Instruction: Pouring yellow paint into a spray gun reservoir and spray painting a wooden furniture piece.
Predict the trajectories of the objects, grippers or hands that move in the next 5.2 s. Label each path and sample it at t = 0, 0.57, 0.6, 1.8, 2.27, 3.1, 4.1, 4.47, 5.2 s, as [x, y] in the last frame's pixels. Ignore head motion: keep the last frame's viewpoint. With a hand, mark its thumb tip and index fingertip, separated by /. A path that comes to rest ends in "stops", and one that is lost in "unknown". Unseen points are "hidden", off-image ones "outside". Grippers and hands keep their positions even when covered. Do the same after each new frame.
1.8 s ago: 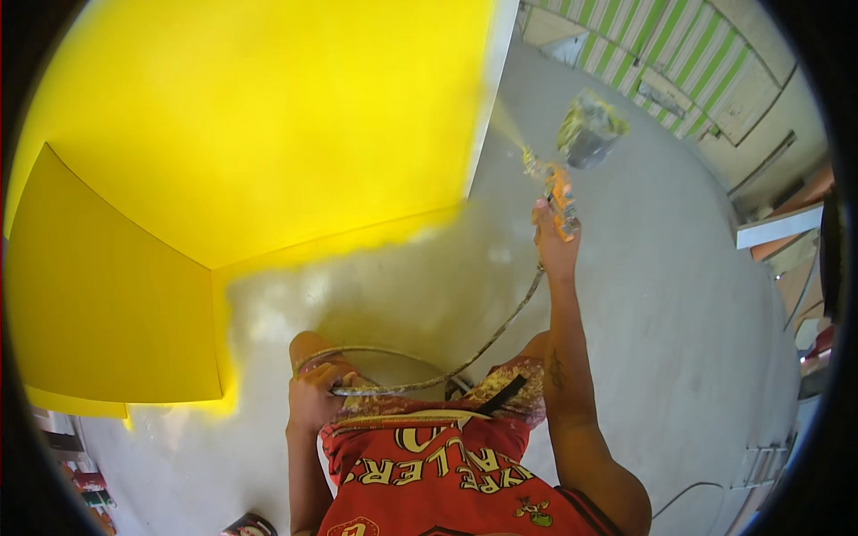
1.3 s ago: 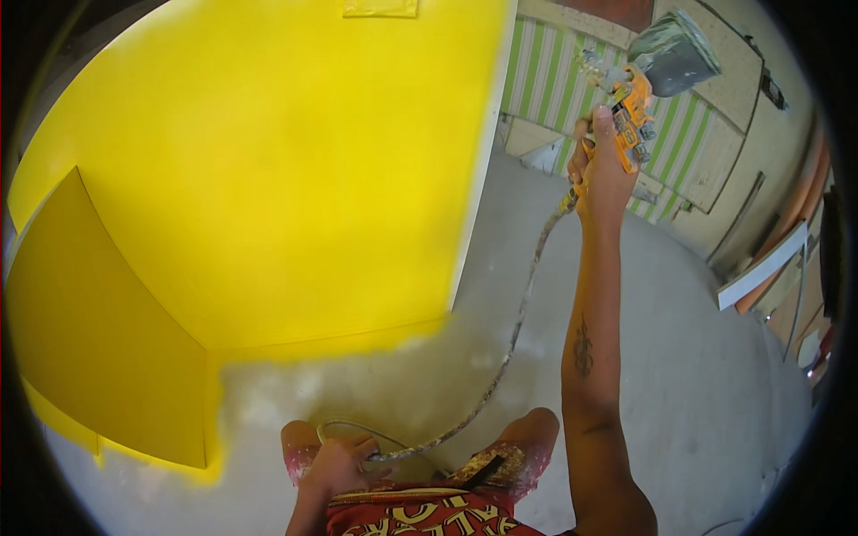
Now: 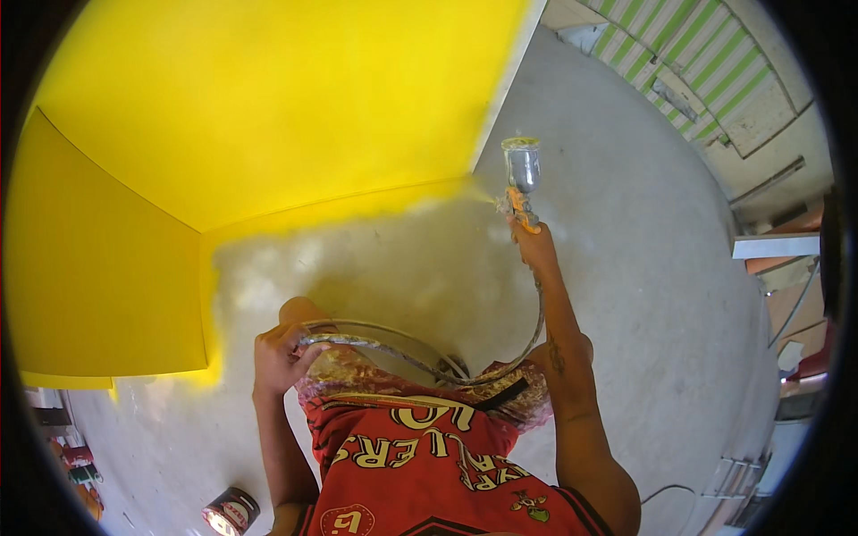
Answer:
orange spray gun with metal cup: [519, 189] hidden hidden [676, 9] [628, 72] [584, 71] [471, 195] [528, 46] [500, 102]
paint-stained air hose: [483, 379] [533, 293] [536, 284] [495, 317] [485, 333] [467, 349] [444, 396] [444, 372] [444, 375]
left hand: [324, 347]/[306, 337] [353, 368]/[325, 362] [355, 369]/[327, 363] [343, 366]/[318, 360] [332, 360]/[308, 354] [328, 360]/[311, 347] [317, 351]/[298, 343] [317, 370]/[300, 358] [305, 355]/[287, 352]
right hand: [510, 218]/[517, 239] [704, 26]/[688, 39] [715, 21]/[697, 32] [626, 24]/[613, 42] [590, 104]/[584, 115] [543, 109]/[541, 128] [468, 225]/[475, 240] [496, 101]/[499, 118] [481, 154]/[485, 167]

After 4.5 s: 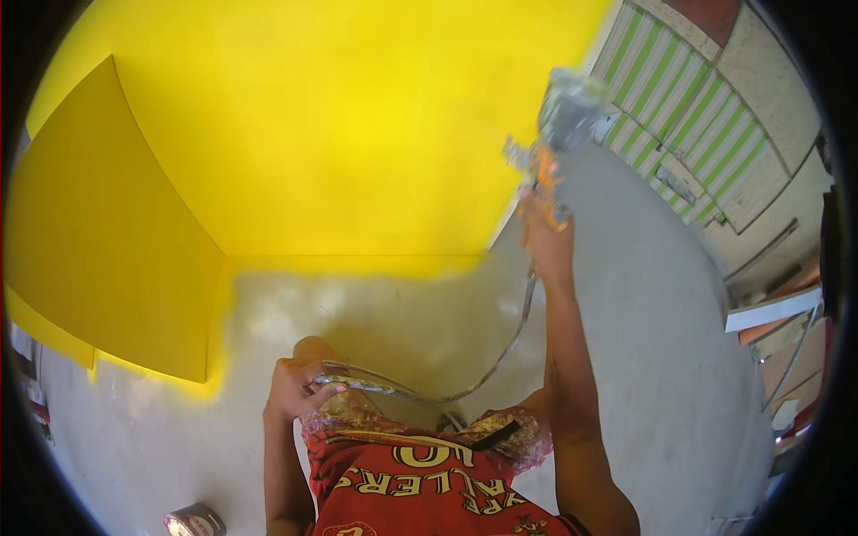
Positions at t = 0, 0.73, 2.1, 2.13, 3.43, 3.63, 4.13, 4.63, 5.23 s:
orange spray gun with metal cup: [550, 151] [524, 191] [495, 195] [486, 208] [496, 158] [449, 228] [477, 108] outside [422, 243]
paint-stained air hose: [463, 394] [459, 402] [439, 411] [436, 419] [430, 387] [419, 430] [420, 396] [408, 314] [402, 448]
left hand: [344, 389]/[329, 377] [333, 376]/[316, 372] [325, 380]/[308, 373] [325, 380]/[307, 373] [314, 381]/[299, 375] [311, 382]/[297, 371] [304, 384]/[287, 377] [298, 374]/[276, 375] [284, 375]/[265, 371]
right hand: [523, 191]/[523, 204] [506, 230]/[507, 241] [478, 230]/[482, 244] [472, 242]/[476, 256] [471, 197]/[473, 206] [436, 258]/[442, 267] [453, 151]/[459, 166] [500, 30]/[499, 50] [415, 270]/[423, 283]

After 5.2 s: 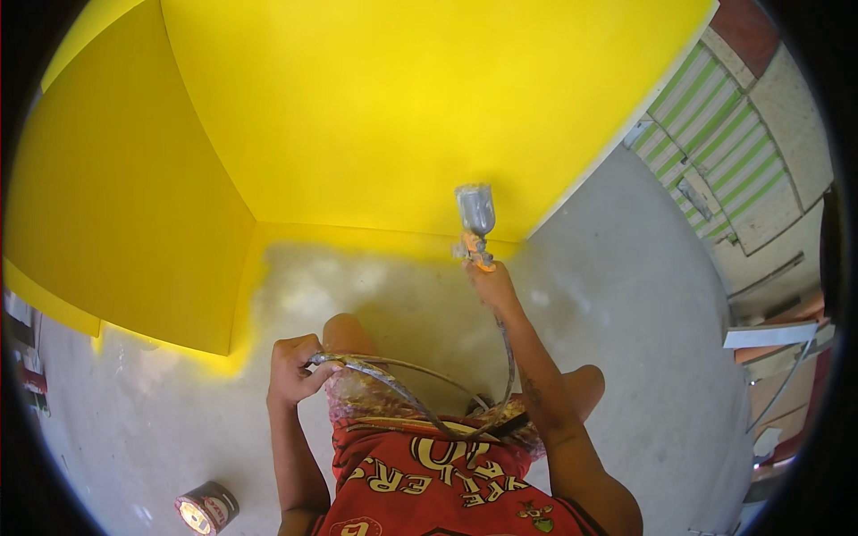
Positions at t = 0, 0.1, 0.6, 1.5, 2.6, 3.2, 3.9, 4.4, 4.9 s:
orange spray gun with metal cup: [475, 236] [484, 210] [658, 10] [472, 191] [438, 236] outside [425, 229] [485, 47] [499, 41]
paint-stained air hose: [450, 434] [451, 425] [476, 310] [443, 414] [423, 422] [437, 316] [426, 427] [428, 363] [432, 337]
left hand: [343, 366]/[319, 360] [344, 368]/[318, 362] [357, 367]/[339, 362] [340, 373]/[315, 368] [341, 371]/[314, 369] [339, 372]/[323, 366] [327, 372]/[308, 368] [330, 370]/[311, 364] [331, 364]/[311, 361]
right hand: [466, 262]/[471, 275] [474, 241]/[477, 254] [594, 15]/[590, 32] [457, 224]/[462, 236] [432, 261]/[438, 267] outside/[510, 17] [420, 253]/[427, 262] [452, 92]/[458, 105] [457, 84]/[460, 98]

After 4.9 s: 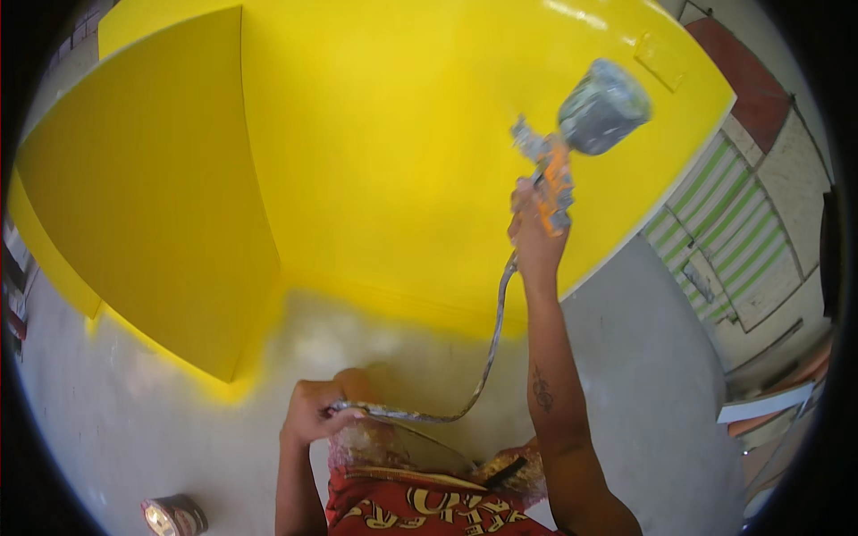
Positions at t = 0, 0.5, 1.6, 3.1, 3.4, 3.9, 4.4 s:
orange spray gun with metal cup: [562, 150] [445, 290] [459, 257] [418, 283] [439, 197] [540, 38] [482, 242]
paint-stained air hose: [473, 399] [445, 483] [441, 465] [444, 466] [448, 449] [451, 349] [432, 436]
right hand: [523, 183]/[521, 195] [435, 312]/[441, 323] [445, 288]/[447, 294] [412, 306]/[421, 316] [421, 233]/[425, 241] [484, 71]/[480, 82] [456, 276]/[454, 261]

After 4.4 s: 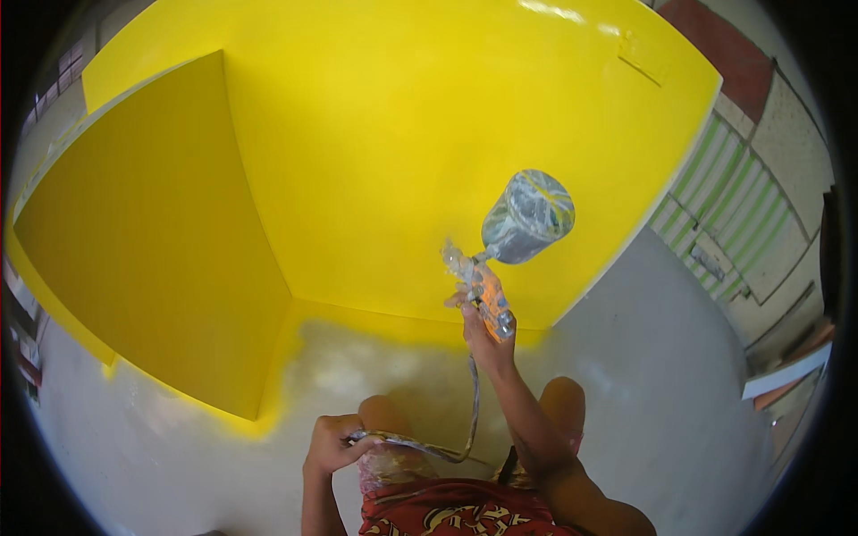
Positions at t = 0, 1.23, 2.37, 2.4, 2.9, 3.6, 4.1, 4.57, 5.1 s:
orange spray gun with metal cup: [488, 268] [451, 342] [410, 332] [411, 333] [413, 322] [470, 40] [408, 276] [402, 246] [445, 56]
paint-stained air hose: [459, 458] [430, 464] [348, 482] [350, 477] [357, 475] [339, 369] [373, 477] [367, 469] [351, 363]
left hand: [382, 441]/[359, 439] [383, 407]/[371, 402] [256, 422]/[244, 436] [257, 421]/[245, 435] [258, 417]/[245, 431] [272, 416]/[257, 427] [260, 412]/[249, 424] [258, 414]/[253, 425] [271, 425]/[257, 432]
right hand: [466, 304]/[463, 289] [443, 372]/[443, 369] [396, 351]/[397, 362] [397, 351]/[398, 361] [396, 340]/[400, 351] [408, 82]/[411, 105] [391, 307]/[395, 311] [384, 277]/[391, 284] [392, 102]/[397, 118]

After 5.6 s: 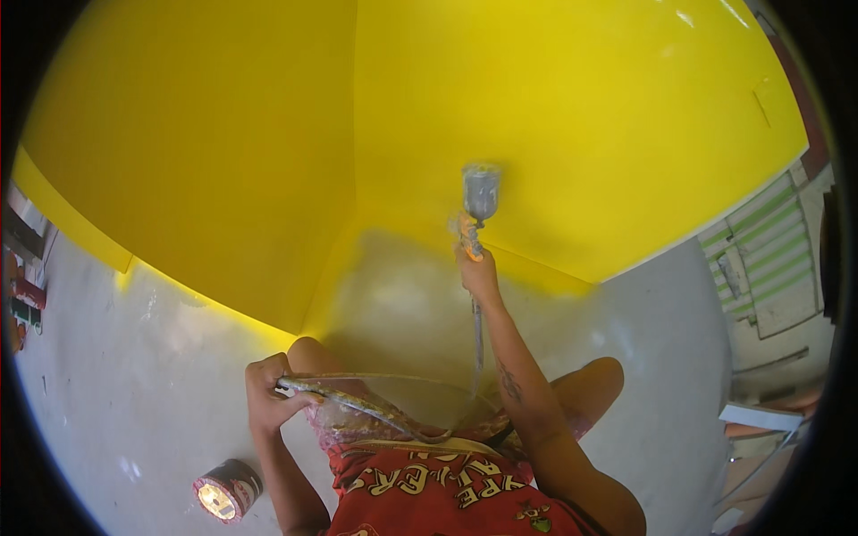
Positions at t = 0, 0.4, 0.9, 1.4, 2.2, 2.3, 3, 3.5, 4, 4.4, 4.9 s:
orange spray gun with metal cup: [473, 220] [517, 140] [628, 6] [453, 222] outside [587, 6] [448, 181] outside [433, 170] [441, 151] outside
paint-stained air hose: [442, 437] [447, 407] [473, 326] [435, 438] [465, 307] [468, 323] [438, 432] [435, 303] [431, 419] [446, 422] [411, 299]
left hand: [327, 399]/[285, 386] [321, 401]/[280, 390] [328, 394]/[306, 381] [312, 400]/[276, 395] [339, 389]/[309, 382] [340, 391]/[309, 383] [311, 400]/[275, 399] [330, 390]/[306, 383] [311, 397]/[276, 399] [306, 398]/[278, 401] [328, 388]/[303, 385]
right hand: [456, 244]/[458, 255] [486, 174]/[487, 185] [565, 26]/[562, 40] [439, 244]/[442, 253] outside [527, 31]/[526, 42] [431, 209]/[436, 217] outside [415, 202]/[419, 204] [422, 184]/[426, 189] outside

